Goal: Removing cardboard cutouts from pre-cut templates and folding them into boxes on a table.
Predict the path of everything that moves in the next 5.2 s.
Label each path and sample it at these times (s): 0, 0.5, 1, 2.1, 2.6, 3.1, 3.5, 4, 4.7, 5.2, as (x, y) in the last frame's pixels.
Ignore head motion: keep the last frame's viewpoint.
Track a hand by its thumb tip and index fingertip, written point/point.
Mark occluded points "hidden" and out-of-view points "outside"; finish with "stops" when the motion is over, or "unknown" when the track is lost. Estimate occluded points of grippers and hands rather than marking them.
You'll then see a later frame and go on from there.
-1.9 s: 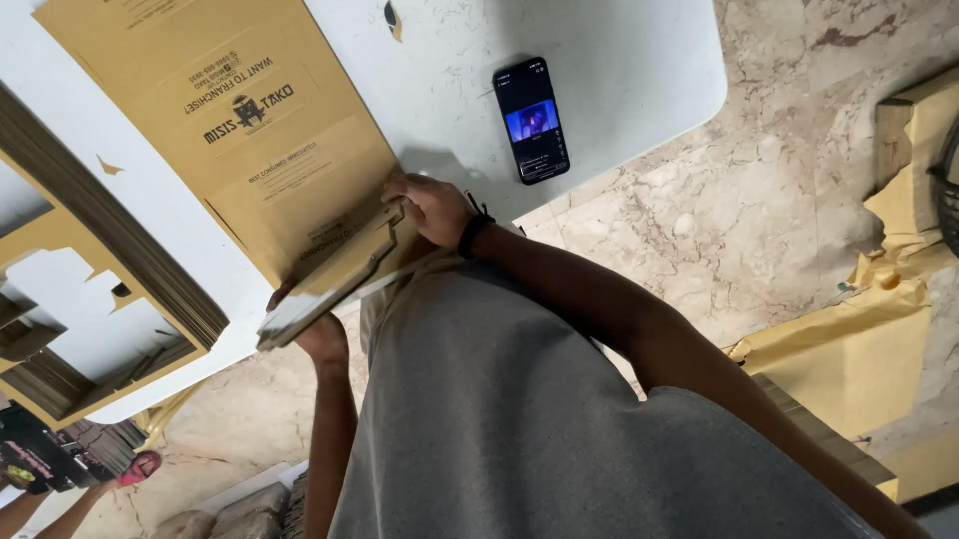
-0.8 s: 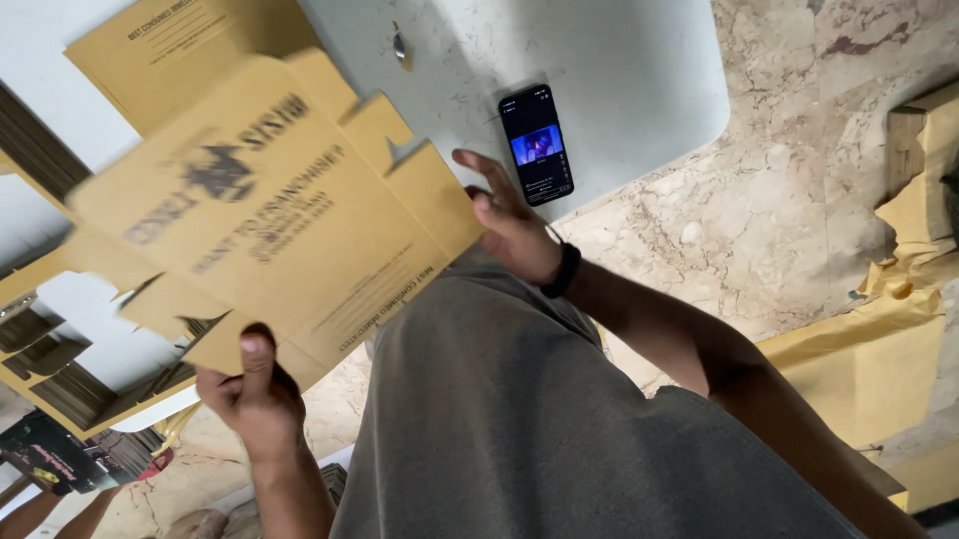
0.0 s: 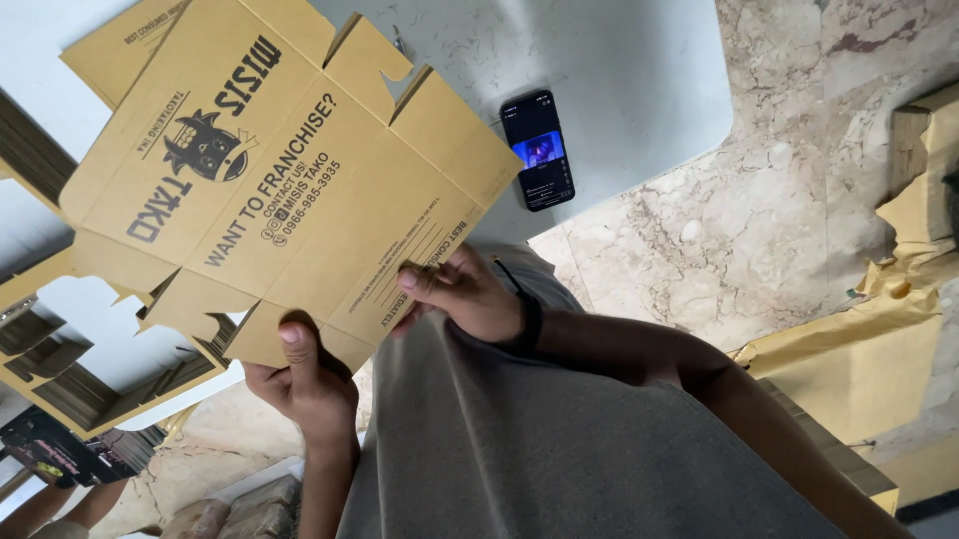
printed cardboard box cutout: (285, 183) (300, 264) (358, 322) outside outside stops
pre-cut cardboard template sheet: (117, 48) (117, 48) (117, 48) (267, 154) (262, 168) (300, 178) (289, 205) (274, 220) (277, 211) (258, 201)
left hand: (292, 325)/(268, 287) (247, 375)/(234, 354) (268, 374)/(288, 364) (322, 323)/(274, 324) (317, 306)/(304, 313) (357, 311)/(355, 309) (345, 299)/(343, 309) (340, 297)/(341, 300) (344, 295)/(341, 298) (347, 294)/(342, 301)
right hand: (402, 280)/(390, 258) (409, 262)/(412, 230) (412, 307)/(392, 299) outside outside (469, 219)/(472, 190) (391, 256)/(393, 250) (307, 300)/(336, 300) (324, 307)/(352, 308) (322, 307)/(343, 317)

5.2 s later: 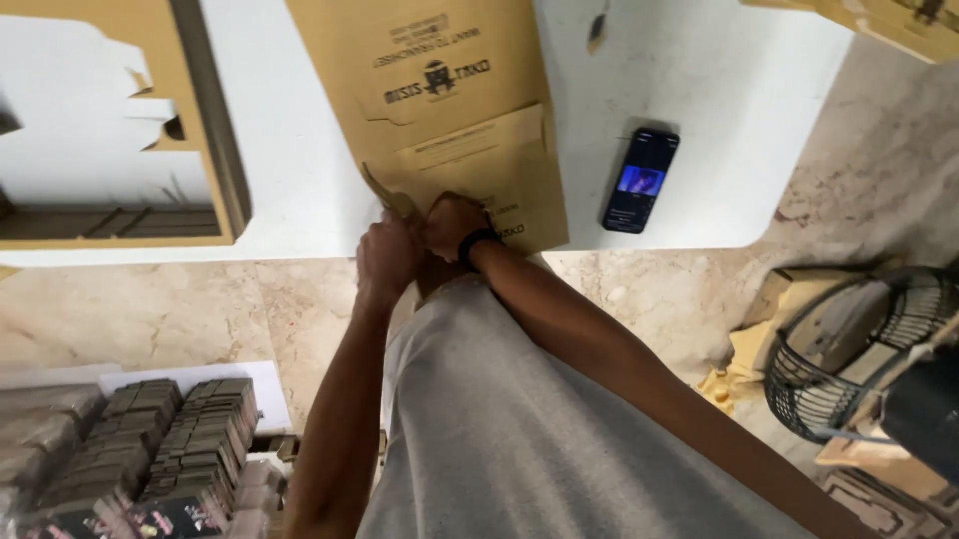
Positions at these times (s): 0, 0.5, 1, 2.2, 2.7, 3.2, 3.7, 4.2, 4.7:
pre-cut cardboard template sheet: (442, 97) (453, 113) (452, 113) (451, 95) (437, 88) (425, 92) (423, 86) (435, 85) (443, 68)
left hand: (410, 228)/(395, 232) (425, 261)/(411, 268) (421, 245)/(400, 245) (416, 233)/(400, 240) (379, 244)/(345, 219) (431, 240)/(502, 185) (423, 220)/(491, 179) (437, 240)/(493, 178) (502, 187)/(462, 91)
right hand: (410, 233)/(434, 254) (441, 264)/(461, 260) (449, 266)/(455, 257) (444, 244)/(451, 254) (515, 231)/(518, 247) (492, 247)/(478, 247) (461, 244)/(476, 260) (483, 251)/(487, 261) (492, 203)/(491, 220)

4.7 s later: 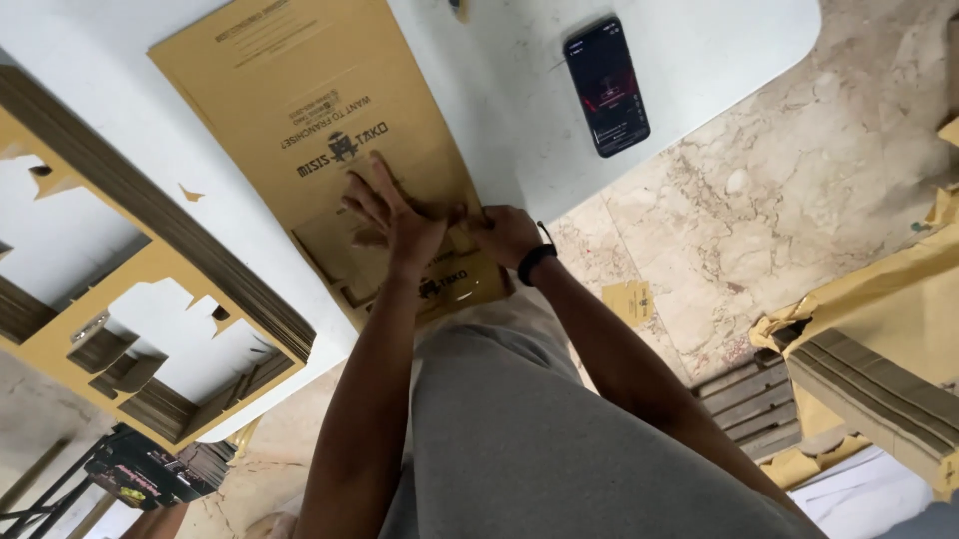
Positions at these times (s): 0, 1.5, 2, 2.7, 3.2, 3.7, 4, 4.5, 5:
printed cardboard box cutout: hidden hidden hidden hidden (418, 251) (416, 244) (415, 232) (412, 228) (422, 222)
pre-cut cardboard template sheet: (345, 153) (349, 164) (351, 163) (365, 165) (374, 170) (368, 169) (362, 164) (359, 158) (365, 157)
left hand: (459, 206)/(371, 157) (457, 238)/(411, 174) (459, 240)/(412, 175) (360, 274)/(319, 272) (388, 290)/(372, 293) (393, 298)/(392, 305) (385, 298)/(392, 315) (380, 297)/(391, 310) (387, 282)/(385, 305)
right hand: (464, 223)/(479, 235) (460, 238)/(486, 246) (481, 201)/(474, 234) (481, 229)/(496, 205) (383, 319)/(407, 314) (396, 303)/(408, 306) (392, 285)/(404, 299) (391, 281)/(403, 295) (405, 276)/(414, 292)

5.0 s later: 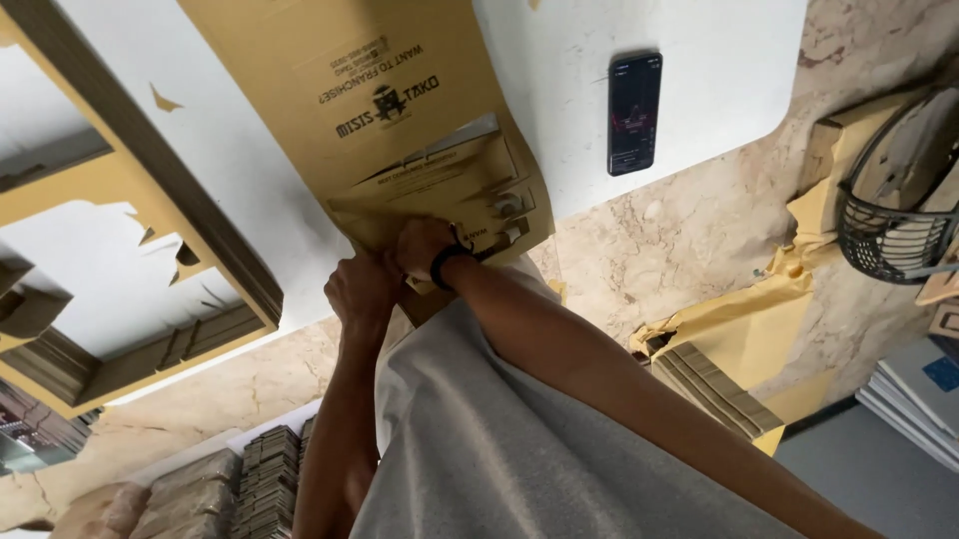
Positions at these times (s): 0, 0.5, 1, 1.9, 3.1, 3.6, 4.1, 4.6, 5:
printed cardboard box cutout: (435, 198) (435, 204) (436, 201) (435, 226) (446, 381) (479, 384) (527, 388) (576, 413) (598, 433)
pre-cut cardboard template sheet: (393, 114) (397, 113) (398, 117) (397, 136) (432, 149) stops
left hand: (387, 253)/(376, 276) (386, 261)/(367, 256) (373, 240)/(372, 247) (363, 234)/(375, 238) (438, 413)/(447, 411) unknown
right hand: (404, 250)/(413, 268) (407, 253)/(409, 264) (402, 248)/(415, 260) (421, 296)/(442, 301) (457, 264)/(454, 251) (514, 367)/(456, 344) (578, 355)/(553, 334) (628, 352)/(590, 248) (621, 339)/(622, 306)

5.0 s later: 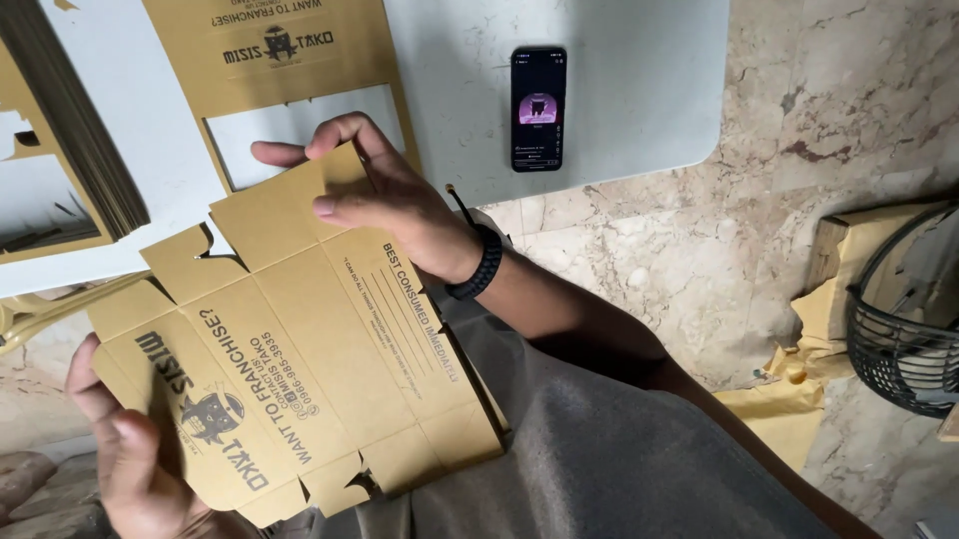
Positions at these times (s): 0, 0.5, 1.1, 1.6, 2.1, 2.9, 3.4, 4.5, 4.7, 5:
printed cardboard box cutout: (300, 341) (316, 338) (332, 334) (184, 206) outside outside outside outside stops
pre-cut cardboard template sheet: (282, 72) (282, 72) (282, 72) (282, 72) (282, 72) (294, 70) (302, 81) outside outside outside
left hand: (123, 420)/(94, 343) (126, 354)/(112, 307) (183, 328)/(145, 298) (10, 353)/outside (332, 157)/(275, 100) (317, 242)/(302, 214) (352, 245)/(349, 204) outside unknown
right hand: (321, 208)/(321, 164) (324, 201)/(298, 172) (368, 178)/(314, 123) (405, 266)/(376, 237) (559, 106)/(565, 82) outside outside (467, 149)/(471, 108) (433, 183)/(451, 103) (471, 136)/(471, 106)

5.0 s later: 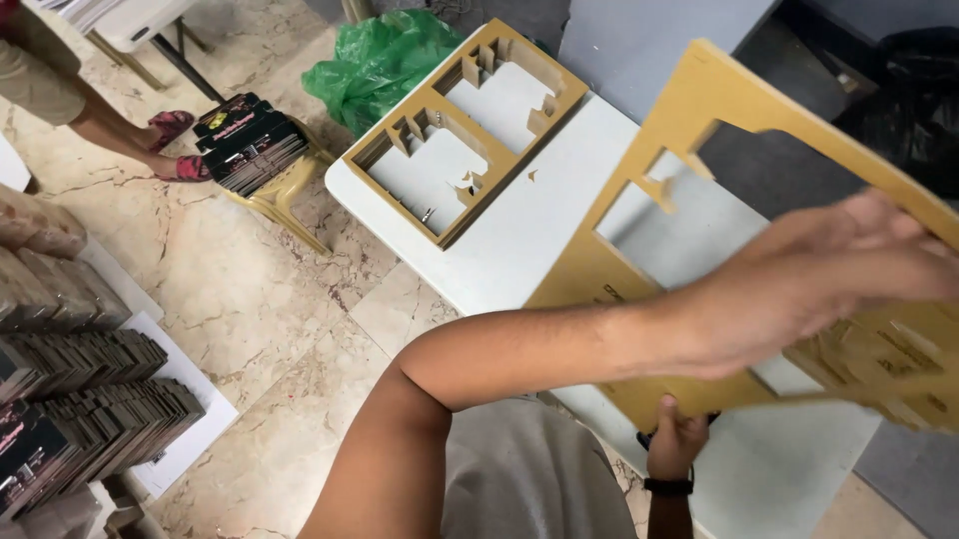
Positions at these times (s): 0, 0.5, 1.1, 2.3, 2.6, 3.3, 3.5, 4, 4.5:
pre-cut cardboard template sheet: (712, 277) (592, 287) (597, 267) (605, 248) (602, 266) (598, 262) (603, 259) (602, 261) (597, 269)
left hand: (942, 269)/(946, 263) (632, 223)/(630, 229) (534, 261)/(522, 265) (551, 259)/(528, 260) (540, 276)/(526, 272) (506, 287)/(501, 280) (507, 286)/(501, 278) (507, 291)/(501, 284) (507, 308)/(497, 297)
right hand: (668, 397)/(679, 385) (582, 363)/(587, 371) (575, 370)/(583, 377) (545, 275)/(538, 285) (531, 295)/(526, 303) (526, 272)/(528, 292) (528, 272)/(528, 288) (528, 280)/(524, 293) (507, 325)/(510, 332)

